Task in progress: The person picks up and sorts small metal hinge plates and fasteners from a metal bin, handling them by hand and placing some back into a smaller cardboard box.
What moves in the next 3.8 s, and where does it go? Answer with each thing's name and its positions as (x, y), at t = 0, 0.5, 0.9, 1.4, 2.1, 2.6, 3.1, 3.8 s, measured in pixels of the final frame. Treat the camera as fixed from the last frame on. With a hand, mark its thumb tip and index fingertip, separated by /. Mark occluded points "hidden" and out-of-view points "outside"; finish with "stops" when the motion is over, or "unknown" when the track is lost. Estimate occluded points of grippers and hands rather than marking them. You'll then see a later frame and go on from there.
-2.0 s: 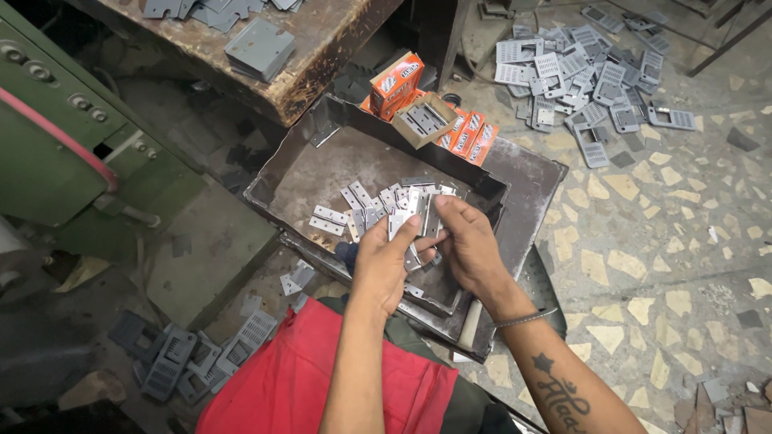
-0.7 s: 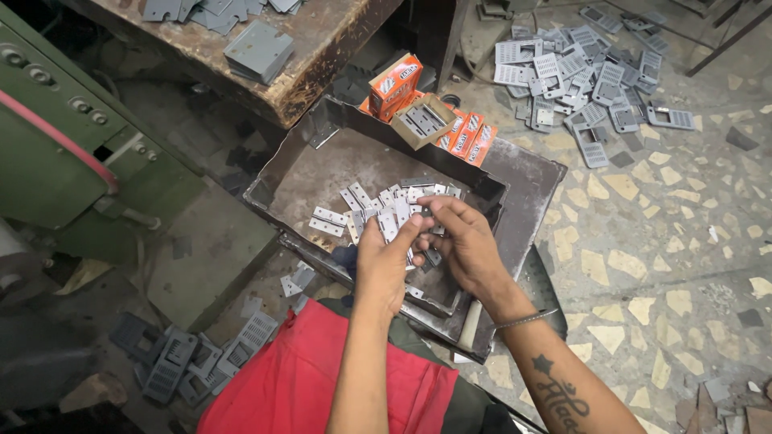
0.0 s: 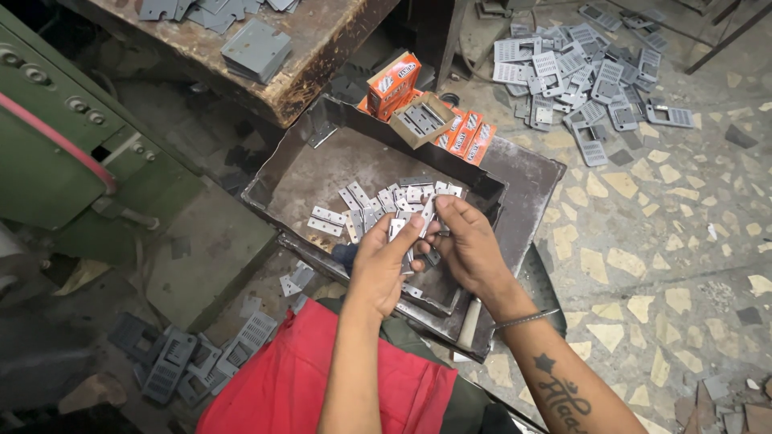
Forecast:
left hand: (417, 220)/(422, 217) (430, 226)/(422, 218) (428, 225)/(422, 218) (418, 220)/(417, 215) (395, 221)/(404, 205) (410, 220)/(412, 211) (422, 223)/(424, 213) (427, 224)/(426, 215)
right hand: (444, 202)/(428, 205) (439, 204)/(423, 201) (443, 203)/(423, 201) (447, 201)/(423, 209) (445, 203)/(441, 179) (437, 208)/(422, 205) stops

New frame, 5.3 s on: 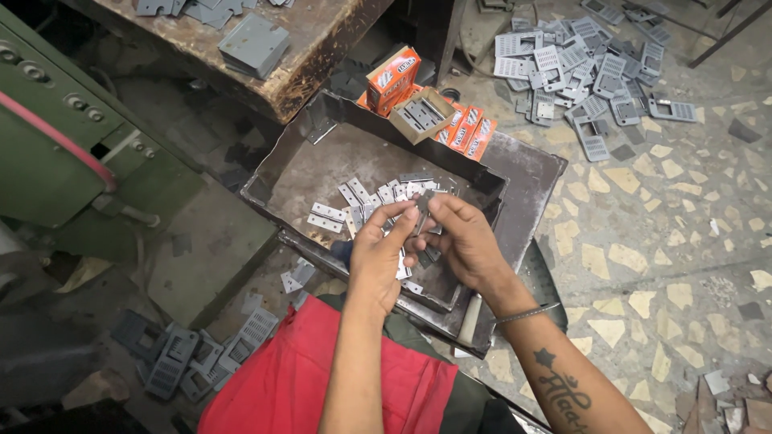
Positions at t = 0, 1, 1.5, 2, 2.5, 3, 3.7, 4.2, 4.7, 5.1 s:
handful of steel hinges: (399, 253) (404, 251) (403, 257) (388, 242) (393, 230) hidden hidden hidden hidden hidden
steel hinge: hidden hidden hidden hidden hidden (397, 222) (412, 216) (416, 217) (423, 209) (423, 208)
left hand: (411, 212)/(412, 206) (427, 222)/(431, 210) (410, 218)/(410, 205) (388, 241)/(373, 200) (394, 237)/(371, 200) (396, 237)/(374, 199) (408, 210)/(403, 207) (412, 212)/(409, 205) (422, 212)/(417, 204) (426, 214)/(419, 205)
right hand: (438, 205)/(426, 205) (438, 203)/(435, 203) (427, 212)/(419, 199) (433, 204)/(429, 180) (423, 222)/(424, 182) (437, 213)/(443, 182) (423, 209)/(413, 198) (424, 224)/(417, 197) (437, 220)/(425, 205) (437, 222)/(425, 207)

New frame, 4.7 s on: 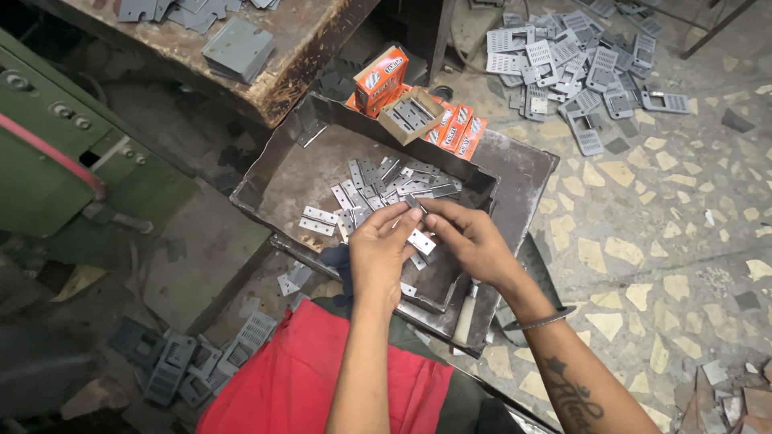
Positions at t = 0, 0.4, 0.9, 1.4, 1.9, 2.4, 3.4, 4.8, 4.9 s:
left hand: (414, 213)/(410, 205) (419, 214)/(412, 205) (419, 215)/(415, 204) (416, 218)/(414, 205) (412, 220)/(410, 206) (386, 225)/(381, 202) (408, 217)/(398, 200) (391, 229)/(372, 197) (390, 229)/(371, 197)
right hand: (431, 220)/(418, 205) (430, 222)/(418, 207) (432, 217)/(420, 204) (428, 224)/(421, 204) (438, 214)/(427, 198) (431, 224)/(414, 216) (416, 233)/(419, 223) (417, 233)/(416, 211) (417, 234)/(418, 214)

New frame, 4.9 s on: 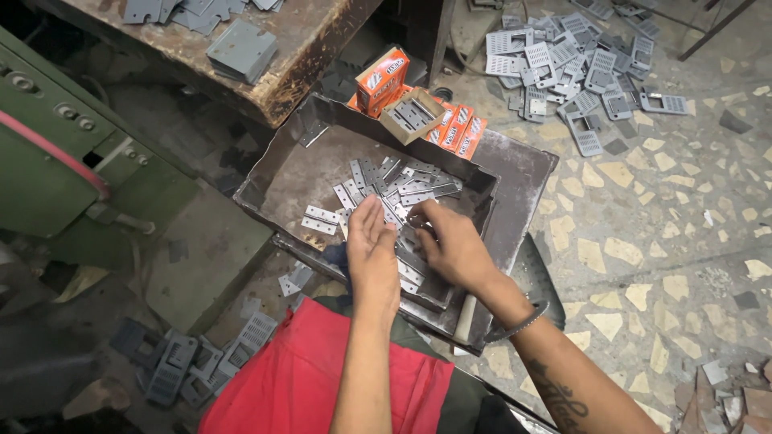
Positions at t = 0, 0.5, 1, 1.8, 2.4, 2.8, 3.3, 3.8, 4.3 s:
small brown cardboard box: (413, 116) (413, 116) (401, 114) (399, 119) (405, 128) (402, 210) (409, 221) (408, 223) (580, 243)
stack of steel hinges: (413, 116) (413, 116) (401, 114) hidden hidden hidden (439, 239) (458, 232) (603, 278)
left hand: (391, 228)/(372, 197) (387, 229)/(371, 197) (390, 227)/(371, 197) (389, 220)/(373, 195) (384, 218)/(371, 196) (378, 208)/(376, 194) (372, 207)/(393, 200) (370, 211)/(389, 204) (378, 212)/(389, 198)
right hand: (418, 233)/(418, 213) (428, 202)/(430, 194) (388, 141)/(424, 101) (395, 149)/(418, 92) (414, 149)/(410, 108) (413, 221)/(393, 191) (456, 195)/(408, 196) (445, 222)/(446, 231) (607, 239)/(613, 251)

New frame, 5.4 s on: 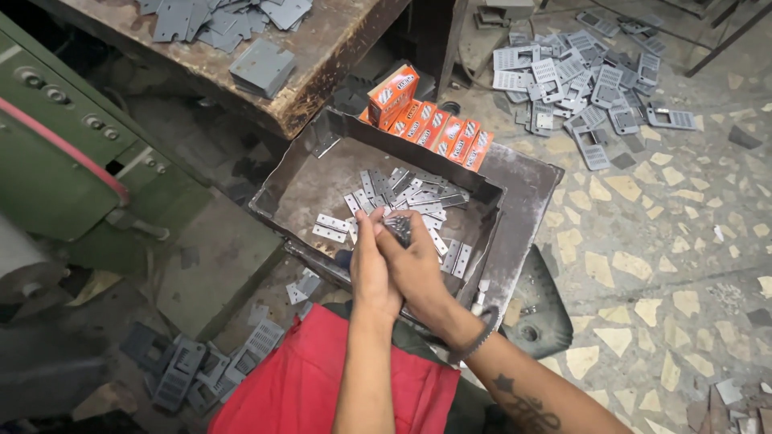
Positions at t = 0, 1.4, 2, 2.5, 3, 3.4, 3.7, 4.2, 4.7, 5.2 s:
left hand: (357, 218)/(384, 208) (417, 221)/(410, 207) (406, 221)/(413, 214) (419, 224)/(419, 212) (424, 226)/(414, 214) (411, 219)/(408, 209) (402, 230)/(400, 216) (423, 230)/(423, 217) (422, 229)/(419, 215) (427, 232)/(417, 220)
right hand: (379, 232)/(384, 224) (425, 210)/(404, 208) (429, 210)/(423, 210) (437, 207)/(428, 192) (431, 209)/(424, 191) (437, 202)/(425, 189) (460, 196)/(450, 182) (433, 215)/(420, 218) (438, 212)/(426, 214) (437, 210)/(419, 212)

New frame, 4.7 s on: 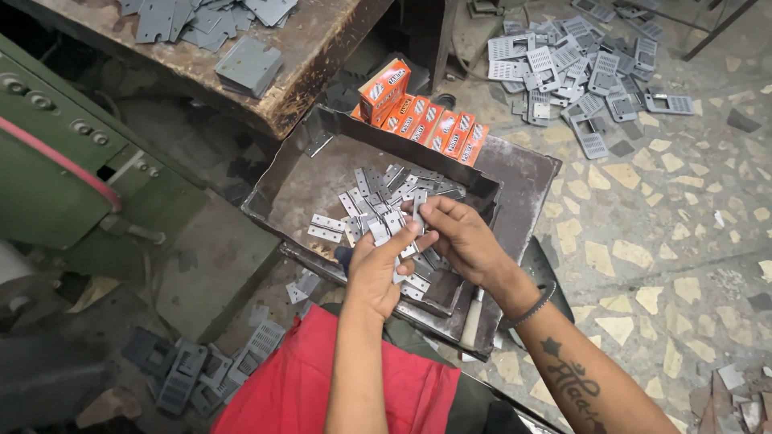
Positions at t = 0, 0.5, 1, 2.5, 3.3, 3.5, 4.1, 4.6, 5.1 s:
steel hinge: hidden hidden hidden (423, 205) (427, 206) (428, 205) (447, 195) (460, 180) hidden
left hand: (413, 227)/(410, 212) (419, 228)/(409, 216) (402, 215)/(408, 206) (409, 219)/(412, 210) (419, 227)/(413, 215) (416, 224)/(412, 214) (398, 235)/(390, 216) (404, 222)/(406, 212) (403, 213)/(408, 210)
right hand: (429, 208)/(417, 211) (429, 206)/(410, 208) (441, 194)/(414, 200) (435, 204)/(427, 210) (431, 207)/(416, 201) (430, 209)/(416, 203) (454, 192)/(452, 172) (443, 199)/(437, 186) (422, 217)/(414, 205)

